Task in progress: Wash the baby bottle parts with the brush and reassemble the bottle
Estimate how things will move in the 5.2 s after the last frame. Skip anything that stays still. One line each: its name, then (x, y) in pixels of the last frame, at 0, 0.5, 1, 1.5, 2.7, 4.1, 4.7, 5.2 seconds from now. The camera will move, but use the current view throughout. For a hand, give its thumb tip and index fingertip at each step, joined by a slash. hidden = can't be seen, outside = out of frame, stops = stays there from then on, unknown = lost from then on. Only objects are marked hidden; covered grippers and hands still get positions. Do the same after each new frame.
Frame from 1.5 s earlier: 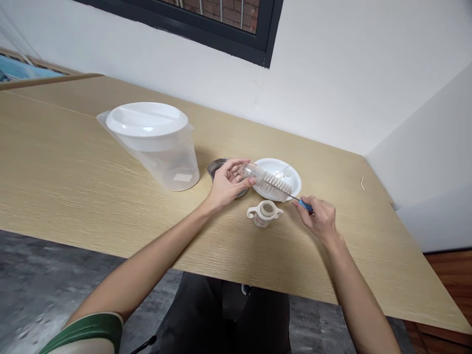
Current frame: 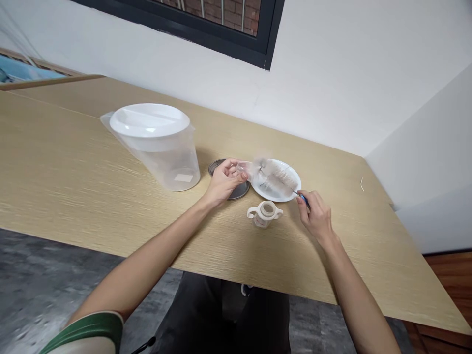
bottle brush with blue handle: (283, 183) (285, 181) (297, 172) (286, 175) (306, 168) (331, 173) (326, 170) (301, 171)
clear plastic bottle cap: (246, 171) (247, 172) (248, 172) (249, 174) (231, 173) (230, 167) hidden hidden
clear silicone bottle nipple: (261, 178) (261, 178) (261, 178) (261, 178) (261, 178) (266, 180) (262, 174) (253, 169)
left hand: (247, 174)/(243, 165) (247, 173)/(244, 166) (254, 182)/(249, 166) (255, 184)/(250, 167) (229, 176)/(230, 167) (268, 189)/(266, 181) (267, 182)/(261, 171) (254, 175)/(246, 170)
right hand: (300, 200)/(297, 194) (302, 200)/(300, 193) (307, 196)/(308, 191) (302, 198)/(298, 190) (317, 193)/(312, 187) (331, 188)/(323, 189) (327, 187)/(323, 188) (312, 192)/(307, 188)

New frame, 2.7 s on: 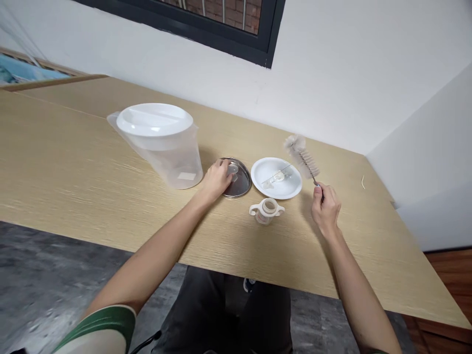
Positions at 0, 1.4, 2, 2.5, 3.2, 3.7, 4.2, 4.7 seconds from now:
bottle brush with blue handle: (307, 165) (332, 170) (327, 168) (302, 169) (302, 167) (298, 172) (295, 176) (296, 178)
clear silicone bottle nipple: (262, 176) (267, 178) (263, 172) (254, 167) stops
left hand: (231, 174)/(232, 165) (270, 187)/(267, 179) (268, 179)/(262, 169) (256, 172)/(248, 168) (258, 174)/(250, 171) (261, 178)/(254, 167) (259, 176)/(253, 163) (258, 175)/(253, 169)
right hand: (318, 190)/(313, 184) (332, 186)/(324, 187) (328, 184)/(324, 185) (313, 189)/(308, 186) (313, 192)/(312, 182) (311, 192)/(310, 183) stops

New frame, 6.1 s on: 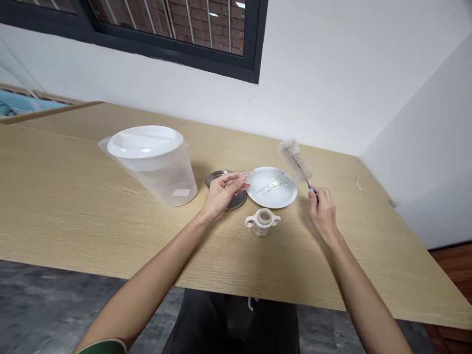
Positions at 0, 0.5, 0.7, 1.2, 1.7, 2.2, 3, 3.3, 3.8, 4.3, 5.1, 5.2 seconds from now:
bottle brush with blue handle: (301, 170) (287, 177) (278, 184) (291, 177) (289, 178) (291, 176) (289, 179) (282, 184) stops
right hand: (311, 194)/(308, 190) (301, 202)/(299, 192) (296, 205)/(291, 193) (307, 199)/(302, 188) (309, 199)/(302, 187) (306, 198)/(303, 187) (305, 202)/(301, 191) (300, 203)/(297, 193) stops

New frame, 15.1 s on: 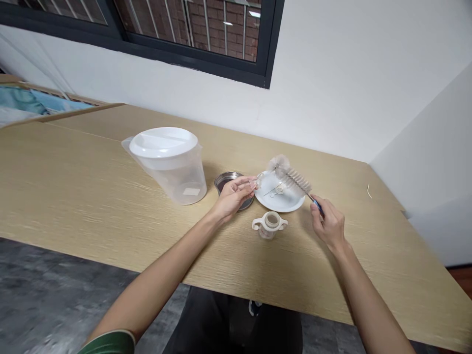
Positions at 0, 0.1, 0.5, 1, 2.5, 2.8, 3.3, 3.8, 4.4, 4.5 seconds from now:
bottle brush with blue handle: (298, 184) (291, 188) (295, 186) (298, 186) (319, 175) (326, 171) (335, 169) (333, 169) stops
clear silicone bottle nipple: (258, 181) (258, 181) (258, 180) (253, 176) (245, 188) (248, 190) hidden hidden hidden hidden
left hand: (258, 185)/(257, 179) (258, 186)/(257, 180) (257, 184)/(257, 180) (249, 175)/(250, 181) (248, 184)/(241, 196) (254, 185)/(249, 191) (273, 196)/(271, 193) (281, 194)/(276, 193) (280, 194)/(276, 186) (280, 195)/(277, 184)
right hand: (312, 208)/(309, 197) (310, 210)/(306, 199) (310, 209)/(307, 199) (313, 207)/(311, 198) (331, 200)/(328, 193) (336, 197)/(332, 192) (341, 195)/(336, 192) (341, 195)/(335, 192) (339, 194)/(334, 191) (336, 194)/(332, 192)

